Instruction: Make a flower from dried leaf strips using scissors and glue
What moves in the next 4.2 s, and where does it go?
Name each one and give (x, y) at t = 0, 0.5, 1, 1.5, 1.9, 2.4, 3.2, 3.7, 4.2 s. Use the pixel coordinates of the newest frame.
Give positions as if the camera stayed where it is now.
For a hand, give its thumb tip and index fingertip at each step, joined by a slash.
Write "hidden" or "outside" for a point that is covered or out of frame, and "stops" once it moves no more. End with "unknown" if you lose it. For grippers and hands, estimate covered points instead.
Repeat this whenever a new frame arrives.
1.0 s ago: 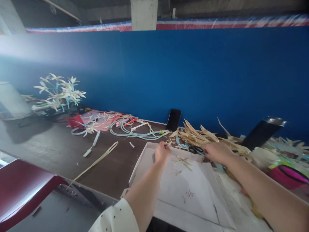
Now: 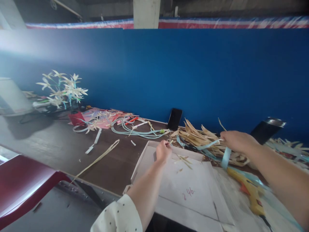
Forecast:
thin wooden stick: (218, 140) (261, 97) (192, 137) (182, 135) (181, 137) (181, 136) (176, 136) (180, 135) (178, 134)
short dried leaf strip: (169, 142) (170, 142) (175, 142) (178, 145) (185, 143) (186, 143) (180, 145) (184, 145) (183, 144)
left hand: (169, 144)/(169, 145) (169, 144)/(169, 145) (174, 144)/(175, 145) (179, 142)/(179, 144) (183, 146)/(182, 145) (183, 146)/(183, 148) (181, 148)/(181, 151) (184, 145)/(184, 151) (183, 145)/(183, 151)
right hand: (223, 140)/(222, 142) (232, 106)/(228, 105) (189, 146)/(187, 144) (187, 147)/(183, 145) (186, 147)/(184, 142) (186, 148)/(182, 143) (187, 151)/(182, 143) (186, 148)/(183, 145) (185, 148)/(182, 144)

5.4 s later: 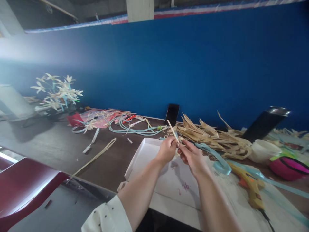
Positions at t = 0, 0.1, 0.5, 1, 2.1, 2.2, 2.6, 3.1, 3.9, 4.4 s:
thin wooden stick: (173, 132) (175, 132) (173, 131) (206, 127) (200, 128) (200, 128) (198, 128) (195, 129) (188, 130) (183, 131)
short dried leaf strip: (179, 141) (180, 140) (177, 138) (187, 155) hidden hidden hidden hidden hidden hidden
short dried leaf strip: hidden hidden hidden hidden (180, 153) (180, 152) (178, 148) (176, 145) (178, 138) (180, 142)
left hand: (176, 140)/(179, 143) (177, 140)/(180, 143) (177, 142)/(178, 146) (186, 152)/(185, 153) (176, 153)/(178, 153) (176, 153)/(177, 153) (176, 151)/(177, 152) (175, 144)/(175, 146) (178, 140)/(177, 139) (179, 142)/(179, 140)
right hand: (181, 143)/(179, 138) (180, 143)/(178, 139) (183, 143)/(181, 140) (203, 139)/(205, 135) (199, 140)/(197, 137) (198, 140)/(197, 137) (197, 139)/(196, 137) (194, 140)/(193, 138) (189, 142)/(187, 140) (184, 143)/(181, 141)

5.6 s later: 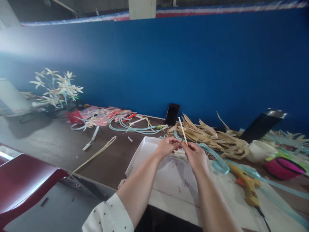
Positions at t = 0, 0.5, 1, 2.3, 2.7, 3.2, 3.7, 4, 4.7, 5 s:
thin wooden stick: (183, 131) (183, 136) (183, 136) (174, 134) (174, 133) (174, 132) (205, 129) (208, 127) (214, 130) (213, 130)
short dried leaf strip: (182, 143) (183, 145) (183, 145) (177, 140) (178, 141) (178, 139) (181, 149) (184, 152) hidden hidden
left hand: (180, 143)/(180, 142) (182, 146)/(182, 142) (182, 145)/(182, 145) (177, 140)/(176, 141) (180, 142)/(179, 146) (178, 143)/(178, 147) (178, 146)/(179, 149) (180, 151)/(178, 154) (188, 156)/(185, 156) (186, 157)/(184, 157)
right hand: (183, 143)/(182, 145) (185, 148)/(185, 150) (186, 148)/(185, 149) (179, 144)/(179, 138) (180, 144)/(178, 141) (181, 144)/(179, 140) (202, 140)/(204, 136) (204, 139)/(206, 135) (207, 140)/(207, 138) (207, 141)/(205, 138)

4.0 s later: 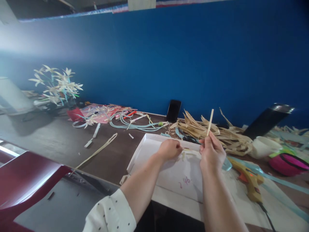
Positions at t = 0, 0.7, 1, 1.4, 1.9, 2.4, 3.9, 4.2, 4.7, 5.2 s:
thin wooden stick: (210, 123) (216, 126) (216, 126) (214, 125) (199, 126) (193, 127) (175, 132) (175, 132) (175, 131) (175, 129)
short dried leaf strip: hidden (190, 156) (190, 156) (191, 155) (186, 147) (188, 145) (180, 140) (180, 140) (180, 137) (179, 135)
left hand: (182, 148)/(179, 151) (189, 152)/(186, 152) (188, 153)/(185, 153) (188, 155)/(186, 156) (182, 143)/(182, 142) (186, 147)/(185, 145) (179, 141)/(180, 142) (179, 142)/(181, 145) (178, 141)/(181, 145) (180, 138)/(181, 144)
right hand: (206, 135)/(208, 131) (209, 137)/(209, 134) (209, 137)/(207, 134) (208, 136)/(206, 134) (194, 136)/(194, 135) (189, 138)/(189, 140) (183, 142)/(182, 140) stops

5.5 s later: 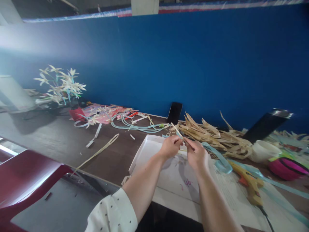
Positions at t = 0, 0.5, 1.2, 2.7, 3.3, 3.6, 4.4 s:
thin wooden stick: (177, 131) (185, 129) (177, 131) (207, 126) (194, 130) (194, 130) (203, 131)
short dried leaf strip: hidden hidden hidden hidden (187, 144) (189, 147) (168, 130)
left hand: (182, 140)/(182, 147) (178, 139)/(181, 143) (181, 141)/(182, 147) (182, 149)/(181, 150) (186, 143)/(185, 145) (188, 146)/(186, 146) (168, 134)/(167, 128)
right hand: (187, 143)/(184, 138) (190, 140)/(191, 133) (187, 143)/(184, 138) (204, 138)/(204, 135) (190, 140)/(190, 140) (190, 140)/(190, 143) (194, 141)/(195, 139)

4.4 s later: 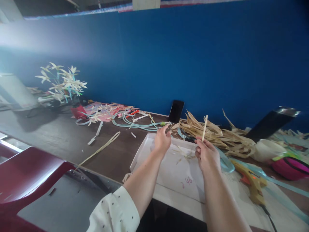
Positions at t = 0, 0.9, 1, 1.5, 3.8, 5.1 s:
thin wooden stick: (205, 129) (201, 127) (200, 127) (194, 130) (192, 125) (177, 129)
short dried leaf strip: hidden hidden hidden (188, 138) (183, 132) (183, 137)
left hand: (169, 132)/(168, 127) (175, 145)/(176, 147) (175, 145)/(176, 146) (185, 142)/(183, 142) (183, 137)/(181, 138) (182, 140)/(182, 144)
right hand: (196, 139)/(197, 137) (194, 139)/(194, 137) (193, 139)/(194, 137) (188, 142)/(189, 139) (194, 137)/(189, 136) (185, 141)/(184, 137)

